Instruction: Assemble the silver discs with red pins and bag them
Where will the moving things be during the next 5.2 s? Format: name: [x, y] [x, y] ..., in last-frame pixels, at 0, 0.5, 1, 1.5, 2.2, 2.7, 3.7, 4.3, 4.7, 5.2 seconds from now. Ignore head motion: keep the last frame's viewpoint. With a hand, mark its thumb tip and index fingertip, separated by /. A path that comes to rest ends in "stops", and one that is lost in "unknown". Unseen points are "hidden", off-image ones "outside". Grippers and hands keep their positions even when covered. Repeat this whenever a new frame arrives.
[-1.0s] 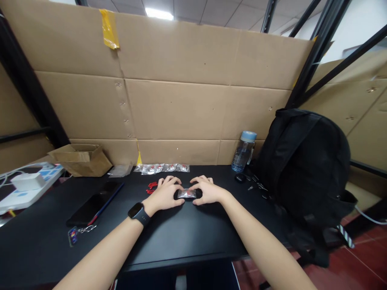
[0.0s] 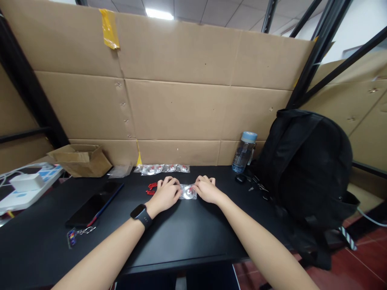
small clear bag with silver disc and red pin: [189, 192] [190, 193] [188, 192] [187, 186] [192, 167] stops
silver disc: hidden hidden hidden hidden [207, 186] [207, 184] [205, 182] [190, 180] [182, 182] [182, 183]
small red pin: hidden hidden hidden hidden hidden [153, 194] [170, 181] [176, 180] [180, 181] [180, 183]
left hand: [182, 190]/[179, 195] [182, 192]/[187, 188] [180, 193]/[187, 189] [180, 191]/[185, 186] [145, 177]/[152, 176] [148, 195]/[152, 191] [167, 181]/[168, 181] [174, 178]/[175, 180] [179, 183]/[181, 184] [179, 184]/[180, 184]
right hand: [193, 186]/[195, 191] [193, 186]/[193, 189] [191, 194]/[189, 187] [194, 191]/[190, 188] [202, 173]/[195, 170] [207, 189]/[201, 181] [207, 188]/[200, 181] [190, 186]/[188, 176] [182, 190]/[182, 177] [181, 192]/[181, 177]

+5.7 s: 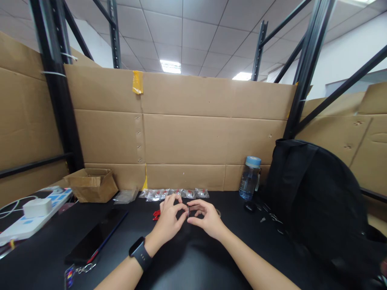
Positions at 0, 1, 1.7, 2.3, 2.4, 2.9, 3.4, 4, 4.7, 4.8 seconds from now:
silver disc: [189, 212] [187, 213] [188, 210] [189, 209] [188, 210] [187, 216] [190, 223] [195, 228] stops
small red pin: [187, 211] [186, 212] [187, 210] [187, 209] [188, 209] [190, 217] [193, 221] [196, 227] stops
small red pin: hidden hidden hidden hidden hidden hidden hidden [160, 220] [178, 221] [178, 220]
left hand: [186, 212]/[187, 214] [184, 213]/[186, 215] [185, 211]/[187, 212] [185, 210]/[186, 211] [185, 210]/[186, 211] [184, 207]/[187, 206] [184, 219]/[187, 212] [159, 221]/[160, 221] [177, 219]/[178, 220] [177, 219]/[178, 219]
right hand: [188, 223]/[189, 206] [187, 223]/[188, 207] [188, 220]/[189, 206] [188, 217]/[191, 209] [190, 212]/[191, 210] [192, 215]/[192, 217] [195, 217]/[195, 220] [212, 211]/[208, 208] [219, 219]/[212, 212] [219, 218]/[212, 212]

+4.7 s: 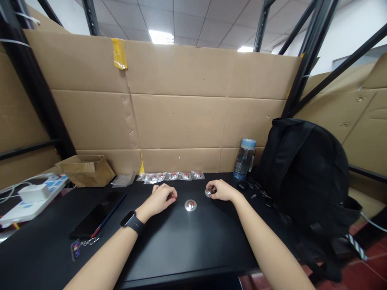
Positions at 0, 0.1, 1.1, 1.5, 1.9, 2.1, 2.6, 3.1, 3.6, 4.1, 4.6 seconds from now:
silver disc: [209, 193] [209, 192] [187, 188] [185, 190] [184, 191] [184, 191] [186, 191] [187, 192] [182, 192] [200, 195] [199, 195]
small red pin: [175, 200] [175, 199] [185, 189] [184, 190] [183, 190] [183, 190] [185, 190] [184, 189] [187, 191] [201, 192] [201, 191]
left hand: [174, 198]/[175, 199] [174, 198]/[175, 198] [182, 188]/[182, 189] [181, 188]/[183, 190] [181, 188]/[183, 191] [181, 188]/[183, 191] [182, 189]/[183, 191] [185, 200]/[187, 183] [182, 200]/[182, 187] [163, 188]/[166, 181] [156, 194]/[157, 192]
right hand: [213, 197]/[207, 191] [213, 196]/[207, 191] [188, 196]/[188, 182] [185, 199]/[186, 183] [184, 200]/[186, 185] [184, 199]/[187, 191] [186, 193]/[186, 193] [187, 193]/[189, 194] [190, 193]/[191, 193] [200, 193]/[201, 194] [203, 190]/[203, 191]

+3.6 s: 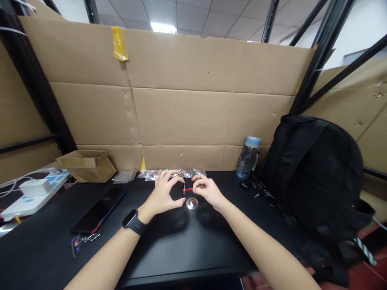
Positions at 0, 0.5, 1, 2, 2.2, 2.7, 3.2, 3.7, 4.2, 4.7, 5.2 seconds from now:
silver disc: [184, 190] [202, 193] stops
silver disc: hidden hidden hidden [212, 191] [212, 190] [212, 190] [211, 190] [211, 190] [211, 181] [198, 181] [192, 184]
small red pin: [189, 189] [203, 190] [203, 190] [202, 189] [202, 189] [202, 189] [202, 189] [202, 189] [202, 189] hidden hidden
small red pin: hidden hidden [159, 191] [160, 191] [160, 190] [165, 193] [170, 195] [176, 198] [178, 193] [182, 188] [184, 187]
left hand: [183, 198]/[184, 185] [164, 185]/[167, 179] [157, 191]/[158, 189] [158, 189]/[158, 192] [158, 189]/[159, 191] [160, 189]/[160, 192] [173, 189]/[173, 191] [175, 196]/[176, 195] [174, 192]/[175, 194] [182, 189]/[180, 187] [183, 186]/[183, 186]
right hand: [192, 191]/[193, 192] [202, 191]/[203, 192] [205, 189]/[205, 190] [212, 197]/[209, 183] [212, 197]/[208, 185] [212, 197]/[208, 186] [213, 195]/[208, 187] [214, 195]/[209, 185] [212, 186]/[210, 177] [200, 189]/[199, 176] [193, 193]/[192, 180]

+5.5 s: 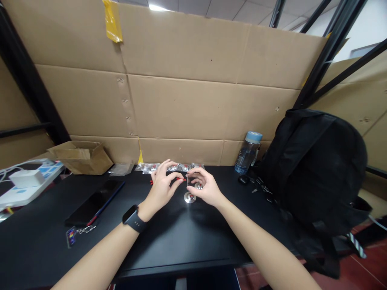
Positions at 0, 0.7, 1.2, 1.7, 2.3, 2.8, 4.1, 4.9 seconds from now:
silver disc: [188, 180] [185, 181] [185, 181] [185, 181] [184, 179] [185, 182] [188, 189] [187, 188]
small red pin: [184, 180] [183, 181] [183, 181] [184, 182] [184, 181] [186, 183] [190, 187] [189, 187]
left hand: [180, 179]/[182, 179] [181, 181]/[183, 181] [181, 181]/[183, 181] [182, 181]/[184, 181] [180, 180]/[182, 180] [184, 185]/[185, 178] [157, 188]/[157, 186] [163, 189]/[163, 185]
right hand: [188, 188]/[189, 174] [185, 190]/[186, 177] [185, 190]/[187, 178] [184, 191]/[187, 178] [187, 182]/[186, 182] [188, 186]/[188, 188] [193, 179]/[194, 182] [210, 192]/[206, 182]

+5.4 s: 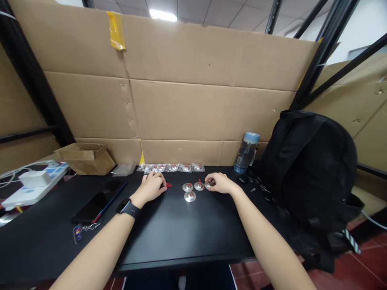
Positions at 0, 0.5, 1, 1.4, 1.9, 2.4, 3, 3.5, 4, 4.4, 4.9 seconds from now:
silver disc: [209, 184] [208, 184] [209, 184] [208, 181] [195, 175] [185, 180] [183, 180] [182, 180] [185, 181] [187, 182] [181, 188]
small red pin: hidden hidden [153, 187] [166, 189] [180, 179] [181, 179] [182, 179] [181, 180] [184, 181] [183, 181] [186, 189]
small red pin: [169, 185] [162, 183] [153, 180] stops
left hand: [165, 188]/[165, 188] [157, 185]/[159, 183] [149, 189]/[152, 185] [164, 187]/[163, 190] [179, 181]/[178, 179] [179, 178]/[181, 180] [179, 180]/[181, 181] [179, 180]/[181, 180] [181, 181]/[183, 183] [187, 189]/[187, 175] [181, 195]/[183, 184]
right hand: [210, 189]/[206, 183] [210, 187]/[207, 182] [210, 186]/[207, 182] [209, 184]/[206, 178] [197, 181]/[194, 172] [186, 188]/[186, 176] [184, 189]/[185, 179] [183, 187]/[184, 181] [186, 182]/[187, 185] [187, 181]/[188, 185] [189, 187]/[190, 188]

